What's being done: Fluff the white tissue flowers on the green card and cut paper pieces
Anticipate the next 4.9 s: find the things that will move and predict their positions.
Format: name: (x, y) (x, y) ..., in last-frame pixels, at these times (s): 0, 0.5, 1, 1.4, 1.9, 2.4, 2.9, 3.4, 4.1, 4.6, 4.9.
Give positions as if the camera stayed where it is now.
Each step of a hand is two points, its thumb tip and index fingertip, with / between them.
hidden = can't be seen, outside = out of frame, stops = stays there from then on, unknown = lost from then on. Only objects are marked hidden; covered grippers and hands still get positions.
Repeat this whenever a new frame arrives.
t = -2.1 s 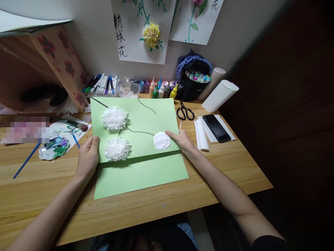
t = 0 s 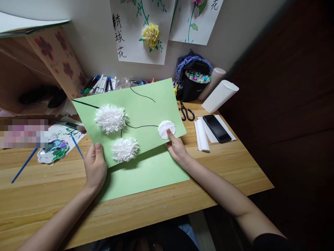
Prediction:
green card with white tissue flowers: (134, 121) (134, 121) (134, 121) (133, 121) (130, 119) (131, 118) (129, 120) (135, 126) (146, 127) (131, 69) (34, 34)
left hand: (101, 144)/(106, 149) (101, 143)/(106, 149) (100, 143)/(105, 148) (99, 142)/(104, 149) (96, 142)/(102, 150) (96, 142)/(101, 151) (93, 140)/(99, 149) (97, 140)/(102, 145) (94, 139)/(102, 136) (90, 137)/(104, 141) unknown
right hand: (165, 129)/(167, 123) (167, 128)/(168, 123) (168, 127)/(167, 124) (169, 127)/(167, 125) (161, 134)/(164, 127) (165, 131)/(165, 126) (168, 127)/(167, 123) (171, 128)/(169, 131) (176, 127)/(174, 128) (145, 64)/(146, 70) outside

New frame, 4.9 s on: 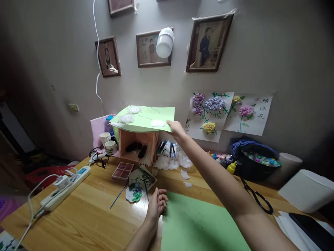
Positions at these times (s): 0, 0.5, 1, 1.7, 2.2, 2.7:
green card with white tissue flowers: (145, 118) (140, 122) (141, 119) stops
white tissue sheet: (292, 234) (292, 234) (292, 234) (292, 234) (296, 237) (263, 226)
right hand: (165, 120)/(164, 121) (161, 119)/(161, 120) (211, 186)/(206, 188) (299, 210)/(303, 208) (289, 219)/(278, 217) (274, 212)/(268, 211)

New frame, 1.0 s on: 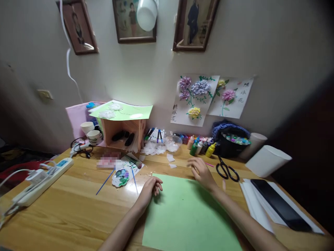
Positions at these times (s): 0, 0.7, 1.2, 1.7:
white tissue sheet: (256, 205) (256, 205) (254, 198) (232, 194)
left hand: (158, 177)/(161, 184) (245, 194)/(248, 200) (251, 195)/(246, 193) (223, 175)/(220, 184)
right hand: (192, 167)/(188, 168) (258, 178)/(261, 176) (250, 185)/(243, 185) (240, 181)/(236, 182)

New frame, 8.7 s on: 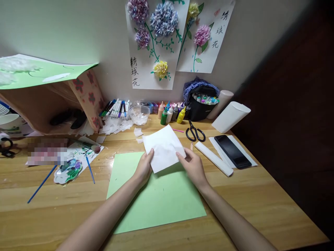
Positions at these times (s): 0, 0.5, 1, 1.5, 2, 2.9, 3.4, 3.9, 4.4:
white tissue sheet: (164, 149) (161, 153) (170, 161) (169, 160) (173, 151) (161, 156) stops
right hand: (177, 153)/(175, 153) (171, 160)/(167, 147) (180, 156)/(176, 153) (182, 157)/(175, 150) (182, 149)/(177, 155) (171, 166)/(161, 152) (170, 168)/(159, 154) stops

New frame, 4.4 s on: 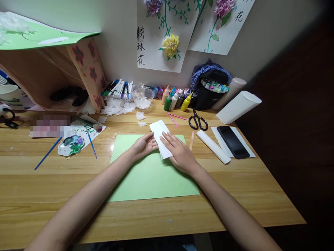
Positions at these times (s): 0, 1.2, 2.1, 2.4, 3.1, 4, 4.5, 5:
white tissue sheet: (162, 139) (167, 153) (168, 153) (164, 148) (160, 139) (152, 130) (136, 122) (136, 123)
black scissors: (197, 120) (197, 120) (197, 120) (197, 120) (197, 120) (196, 118) (177, 134) (167, 151)
left hand: (155, 134)/(162, 134) (168, 144)/(169, 147) (168, 142)/(165, 151) (164, 138)/(165, 145) (157, 130)/(157, 138) (153, 126)/(153, 133) (135, 118)/(140, 123) (134, 119)/(139, 124)
right hand: (168, 151)/(160, 137) (169, 143)/(168, 142) (182, 131)/(180, 138) (169, 142)/(167, 145) (165, 150)/(166, 154) (195, 123)/(197, 122) (183, 129)/(172, 138) (177, 136)/(161, 159)

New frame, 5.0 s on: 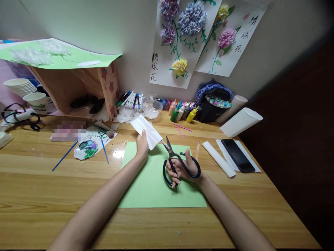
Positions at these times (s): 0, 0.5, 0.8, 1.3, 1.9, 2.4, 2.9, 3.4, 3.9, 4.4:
white tissue sheet: (147, 132) (146, 131) (146, 131) (148, 133) (152, 134) (155, 136) (158, 137) (163, 140) (166, 141) (170, 145)
black scissors: (176, 160) (176, 157) (176, 158) (177, 158) (178, 157) (178, 156) (178, 156) (179, 155) (181, 155) (184, 152)
left hand: (145, 128)/(149, 133) (146, 128)/(148, 135) (146, 128)/(149, 137) (148, 130)/(150, 139) (153, 131)/(154, 139) (156, 132)/(157, 139) (159, 134)/(160, 141) (163, 136)/(163, 143) (168, 138)/(168, 146) (172, 142)/(172, 151)
right hand: (187, 147)/(170, 168) (185, 145)/(174, 163) (187, 145)/(175, 163) (188, 145)/(175, 164) (188, 145)/(175, 164) (189, 145)/(174, 163) (189, 145)/(172, 162) (190, 144)/(173, 160) (191, 146)/(174, 162) (194, 146)/(174, 159)

